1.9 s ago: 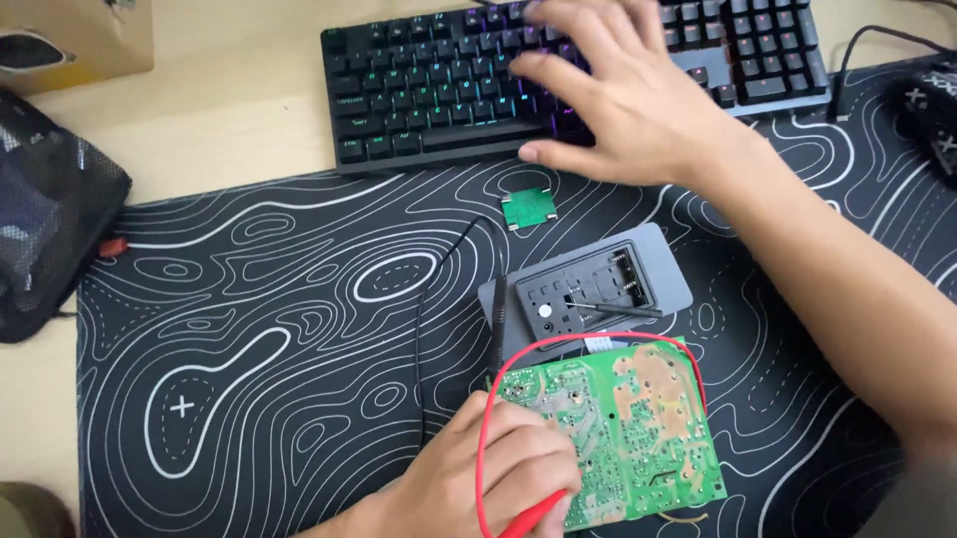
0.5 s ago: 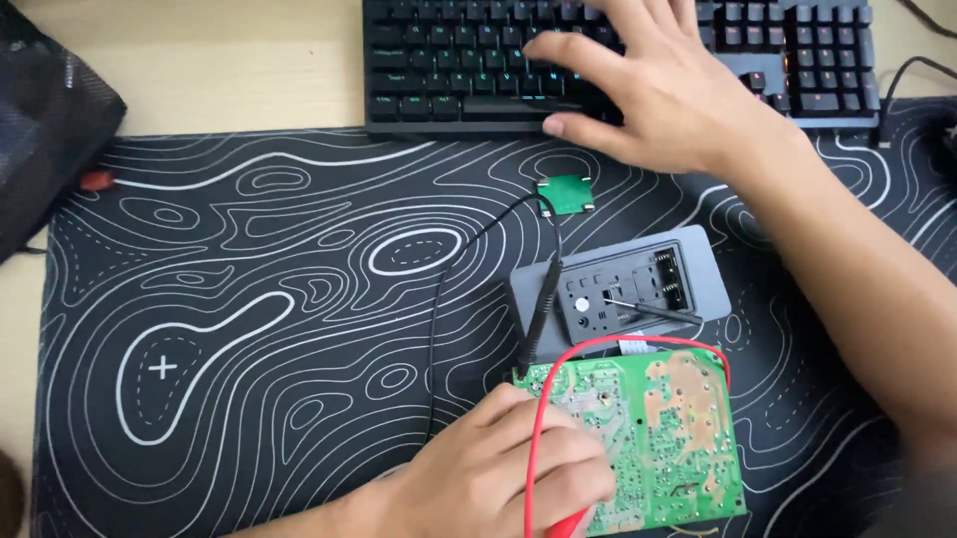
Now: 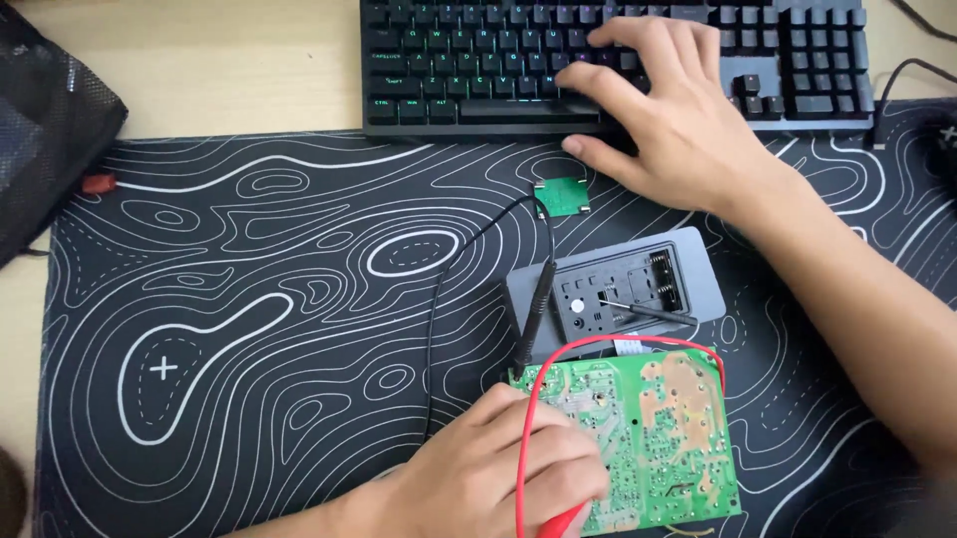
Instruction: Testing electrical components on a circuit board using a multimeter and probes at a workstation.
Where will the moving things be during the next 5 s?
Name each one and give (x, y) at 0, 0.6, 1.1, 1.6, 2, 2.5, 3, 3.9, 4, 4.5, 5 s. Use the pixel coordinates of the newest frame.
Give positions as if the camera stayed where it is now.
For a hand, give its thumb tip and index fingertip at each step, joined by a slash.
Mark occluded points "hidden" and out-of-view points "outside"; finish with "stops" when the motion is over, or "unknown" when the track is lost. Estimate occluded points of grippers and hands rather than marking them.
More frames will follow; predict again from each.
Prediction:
red multimeter probe: (559, 522) (556, 522) (565, 517) (560, 519) (570, 508) (568, 507) (568, 510) (561, 518) (561, 515) (703, 521) (765, 405)
left hand: (592, 535)/(592, 488) (577, 483)/(590, 487) (600, 537)/(595, 488) (597, 534)/(591, 488) (590, 478)/(595, 481) (584, 481)/(585, 482) (579, 480)/(588, 484) (582, 489)/(589, 492) (582, 483)/(590, 491) (662, 464)/(618, 465) (589, 472)/(587, 456)
right hand: (568, 139)/(568, 75) (555, 103)/(561, 38) (508, 87)/(497, 41) (585, 87)/(610, 40) (524, 111)/(536, 41) (495, 113)/(486, 63) (505, 106)/(488, 84) (746, 183)/(764, 105) (747, 203)/(764, 132) (661, 515)/(637, 490) (744, 412)/(694, 388)

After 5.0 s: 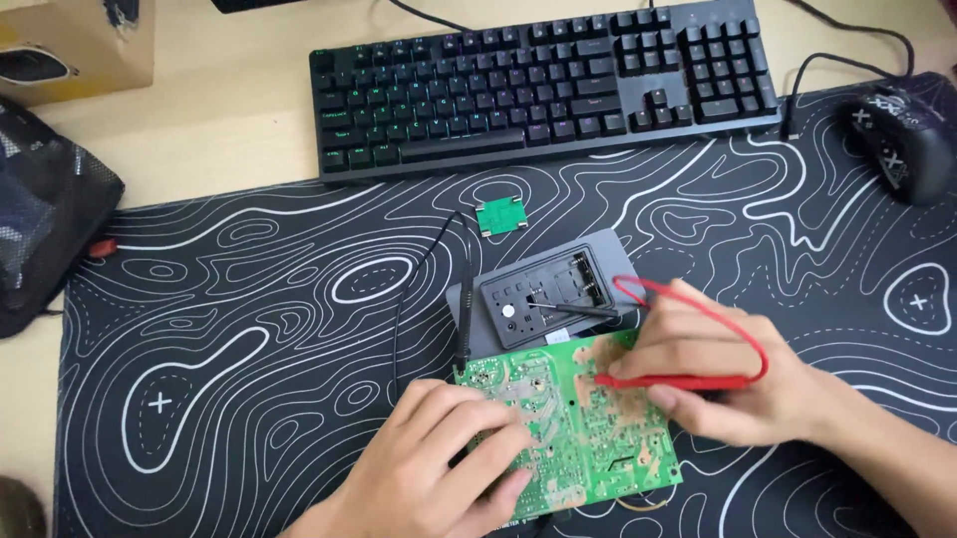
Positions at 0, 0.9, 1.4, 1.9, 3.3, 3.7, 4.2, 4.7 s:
red multimeter probe: (670, 383) (656, 396) (655, 394) (675, 362) (635, 423) (640, 437) (631, 420) (689, 371)
black multimeter probe: (465, 320) (465, 320) (465, 320) (465, 320) (456, 302) (414, 322) stops
left hand: (522, 460)/(521, 446) (541, 459)/(543, 452) (544, 461)/(543, 447) (519, 519)/(469, 345) (538, 518)/(480, 348) (535, 517)/(468, 357) stops
right hand: (649, 391)/(614, 376) (634, 398)/(606, 392) (632, 402)/(610, 387) (651, 369)/(622, 354) (606, 418)/(581, 395) (617, 433)/(582, 411) (604, 415)/(576, 394) (648, 360)/(629, 350)

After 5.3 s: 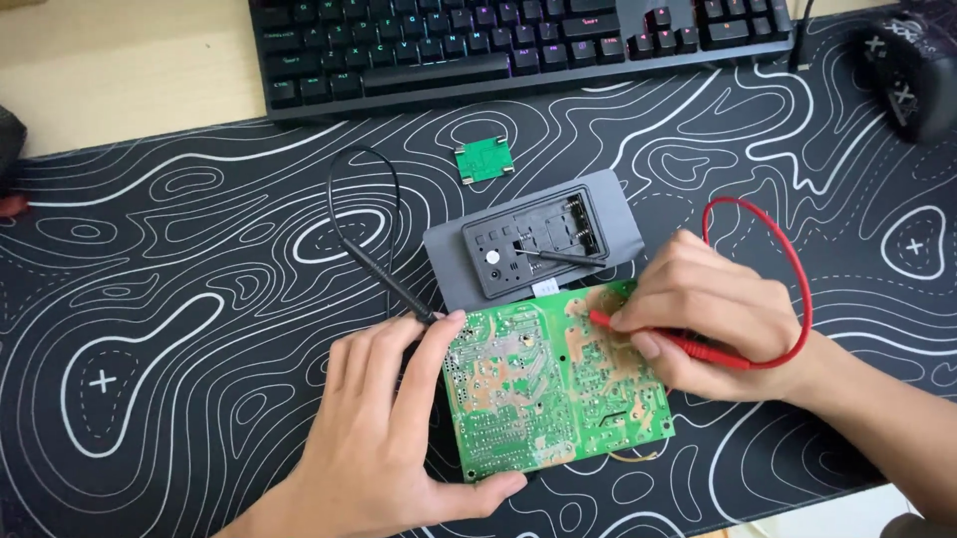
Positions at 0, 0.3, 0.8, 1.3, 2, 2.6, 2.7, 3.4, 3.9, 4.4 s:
red multimeter probe: (670, 341) (672, 345) (680, 348) (677, 334) (679, 334) (675, 336) (676, 333) (676, 331) (667, 322) (707, 299)
right hand: (632, 331)/(618, 325) (635, 334)/(617, 328) (646, 333)/(626, 333) (643, 324)/(621, 321) (648, 318)/(625, 320) (643, 315)/(622, 318) (646, 311)/(623, 315) (642, 319)/(628, 313) (622, 336)/(616, 318) (664, 293)/(649, 297)

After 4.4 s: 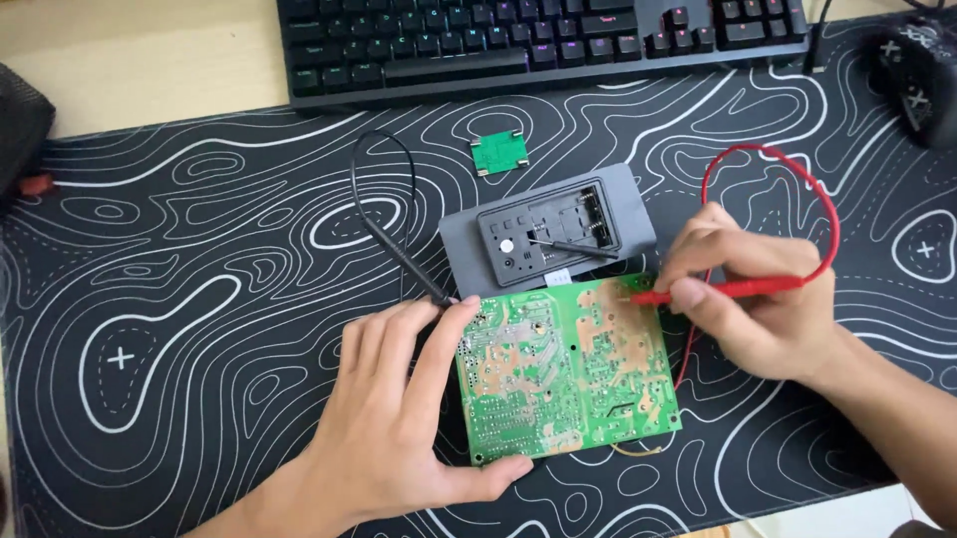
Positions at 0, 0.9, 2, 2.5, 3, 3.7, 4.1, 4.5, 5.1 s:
red multimeter probe: (718, 290) (698, 224) (687, 220) (682, 220) (683, 223) (684, 263) (680, 286) (670, 322) (655, 382)
right hand: (675, 284)/(659, 288) (660, 227)/(667, 263) (668, 262)/(658, 233) (665, 258)/(653, 238) (664, 262)/(657, 248) (650, 288)/(643, 264) (640, 312)/(629, 287) (627, 338)/(613, 316) (610, 391)/(593, 372)

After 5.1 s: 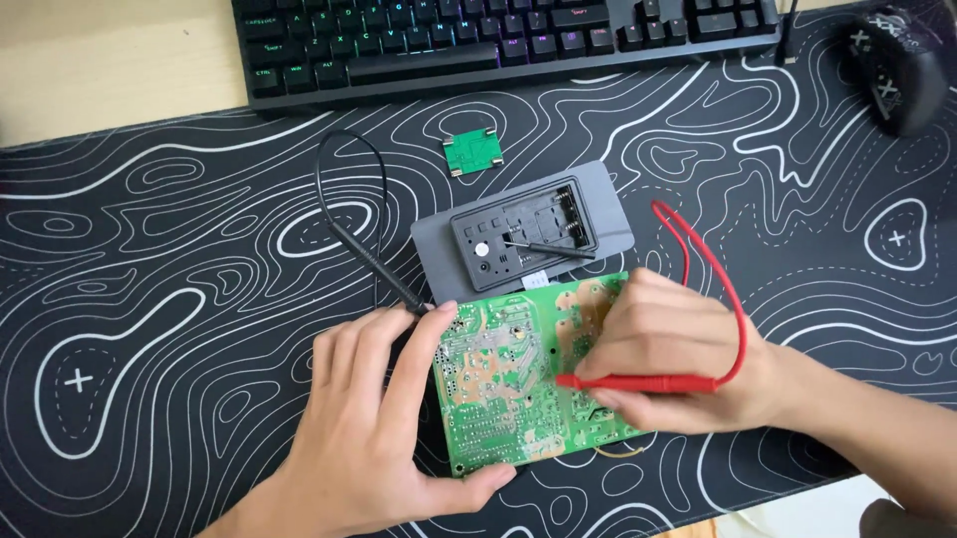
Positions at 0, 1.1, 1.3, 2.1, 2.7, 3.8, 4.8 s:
red multimeter probe: (636, 383) (645, 365) (646, 340) (621, 178) (636, 187) (606, 175) (618, 335)
right hand: (591, 393)/(574, 374) (592, 371)/(580, 352) (598, 349)/(587, 329) (594, 239)/(578, 174) (595, 260)/(598, 190) (585, 217)/(569, 179) (591, 346)/(570, 326)

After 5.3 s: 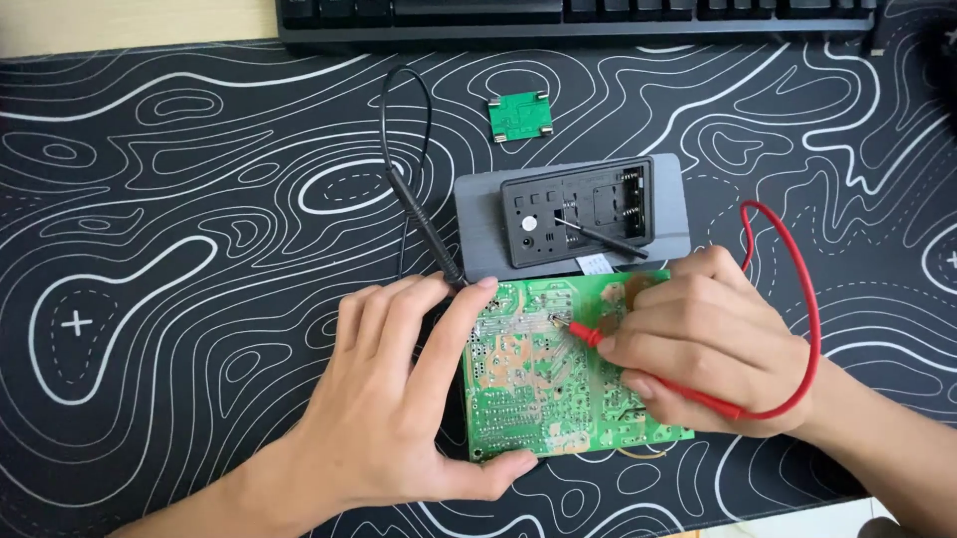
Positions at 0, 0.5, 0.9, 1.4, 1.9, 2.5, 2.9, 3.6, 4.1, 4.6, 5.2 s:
red multimeter probe: (655, 374) (634, 374) (662, 401) (649, 407) (626, 391) (652, 394) (651, 398) (654, 406) (687, 411) (755, 362) (755, 350)
black multimeter probe: (426, 227) (424, 227) (426, 229) (422, 233) (424, 229) (441, 220) (441, 222) (441, 223) (435, 226) (429, 223) (496, 221)
left hand: (537, 457)/(485, 289) (539, 458)/(487, 292) (538, 457)/(487, 290) (538, 460)/(486, 290) (538, 459)/(485, 291) (511, 469)/(489, 292) (514, 469)/(488, 292) (512, 468)/(487, 292) (511, 468)/(487, 290) (512, 469)/(486, 290) (369, 194)/(369, 173)
right hand: (634, 370)/(610, 346) (614, 368)/(586, 343) (645, 402)/(614, 370) (628, 406)/(593, 382) (607, 385)/(586, 363) (638, 389)/(611, 367) (635, 393)/(609, 371) (635, 392)/(606, 376) (664, 408)/(632, 385) (729, 346)/(686, 347) (730, 343)/(684, 335)

